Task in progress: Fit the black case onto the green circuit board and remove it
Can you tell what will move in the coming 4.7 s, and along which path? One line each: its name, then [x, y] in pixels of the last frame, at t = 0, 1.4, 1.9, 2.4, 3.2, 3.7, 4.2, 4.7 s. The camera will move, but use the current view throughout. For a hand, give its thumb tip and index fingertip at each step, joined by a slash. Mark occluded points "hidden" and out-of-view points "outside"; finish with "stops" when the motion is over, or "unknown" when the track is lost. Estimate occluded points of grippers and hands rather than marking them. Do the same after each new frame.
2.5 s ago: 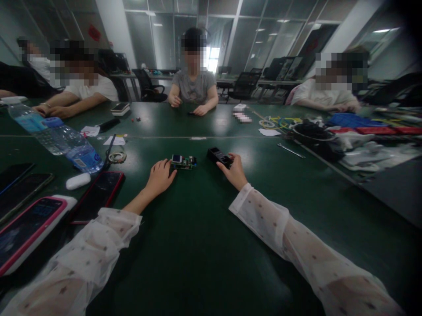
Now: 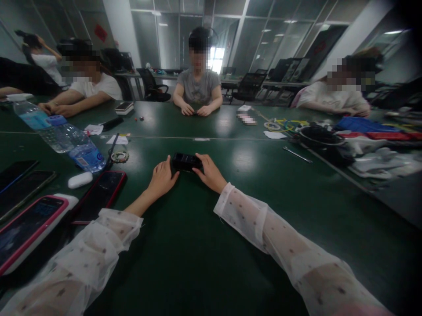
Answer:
black plastic case: [187, 162] [188, 164] [189, 165] [189, 165] [188, 165] [188, 164] [194, 155] [222, 153]
left hand: [178, 172]/[170, 156] [178, 171]/[173, 162] [176, 167]/[164, 150] [179, 172]/[175, 160] [179, 172]/[175, 160] [179, 173]/[171, 155] [179, 173]/[175, 163] [180, 173]/[176, 163]
right hand: [194, 169]/[194, 153] [194, 172]/[194, 157] [194, 173]/[194, 157] [194, 172]/[194, 156] [194, 172]/[194, 157] [195, 172]/[195, 157] [199, 164]/[205, 151] [221, 162]/[232, 154]

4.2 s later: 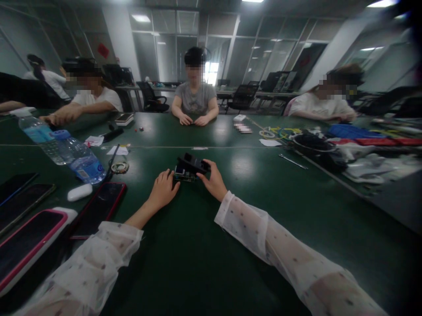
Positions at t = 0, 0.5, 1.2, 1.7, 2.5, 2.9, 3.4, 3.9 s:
black plastic case: [193, 164] [220, 162] [213, 169] [215, 168] [190, 167] [188, 171] stops
right hand: [198, 173]/[203, 160] [220, 171]/[230, 162] [222, 168]/[233, 159] [213, 174]/[224, 164] [198, 173]/[200, 158] [195, 176]/[195, 161] [194, 180]/[194, 164] [192, 181]/[193, 166]

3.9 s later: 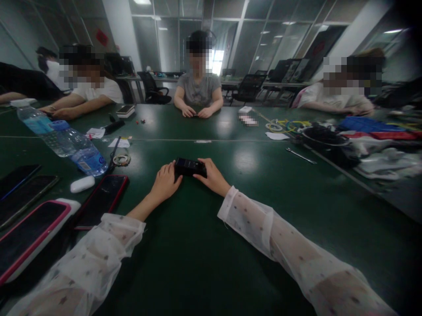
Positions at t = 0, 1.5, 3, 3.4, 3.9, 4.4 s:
black plastic case: [191, 167] [193, 166] [193, 166] [193, 166] [194, 165] [200, 156]
right hand: [195, 175]/[196, 160] [198, 173]/[200, 158] [198, 173]/[199, 157] [198, 173]/[199, 158] [198, 172]/[200, 159] [204, 163]/[211, 152]

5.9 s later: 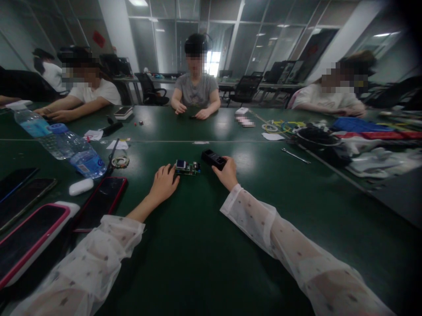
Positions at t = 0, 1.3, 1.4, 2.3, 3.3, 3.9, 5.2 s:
black plastic case: [214, 160] [191, 162] [190, 163] [190, 168] [193, 164] [217, 156] [215, 161]
left hand: [179, 176]/[176, 167] [178, 176]/[170, 157] [178, 176]/[171, 157] [178, 176]/[173, 162] [178, 176]/[173, 161] [178, 176]/[175, 166] [178, 176]/[175, 166]
right hand: [214, 166]/[222, 158] [199, 169]/[200, 154] [198, 170]/[199, 155] [195, 175]/[196, 161] [196, 172]/[200, 160] [217, 165]/[225, 156] [215, 168]/[222, 158]

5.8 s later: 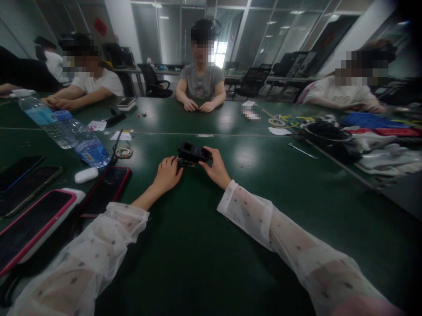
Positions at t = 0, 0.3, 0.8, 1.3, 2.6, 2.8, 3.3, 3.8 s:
left hand: [182, 168]/[179, 158] [181, 168]/[174, 149] [181, 168]/[178, 155] [182, 167]/[179, 155] [182, 168]/[178, 153] [182, 168]/[178, 155] [182, 168]/[179, 156] [183, 169]/[179, 149]
right hand: [200, 162]/[203, 147] [199, 164]/[200, 150] [195, 169]/[199, 152] [197, 167]/[200, 154] stops

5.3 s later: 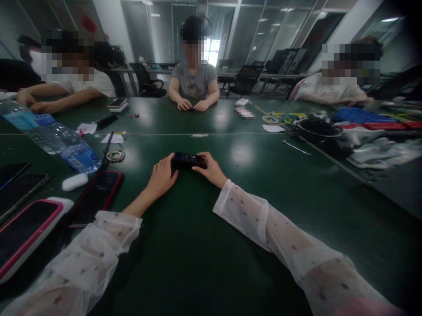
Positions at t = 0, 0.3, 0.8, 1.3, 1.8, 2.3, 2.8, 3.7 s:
black plastic case: [189, 161] [189, 161] [191, 158] [210, 147] [218, 154] [217, 153] [217, 154] [194, 153]
left hand: [176, 170]/[173, 154] [177, 171]/[172, 162] [176, 170]/[173, 154] [177, 171]/[175, 160] [177, 170]/[175, 161] [175, 169]/[174, 162] [175, 169]/[174, 164] [175, 169]/[172, 159]
right hand: [193, 168]/[197, 156] [193, 169]/[196, 155] [194, 166]/[200, 153] [210, 158]/[221, 147] [217, 161]/[228, 152] [216, 160]/[227, 152] [218, 159]/[226, 152] [199, 161]/[204, 147]

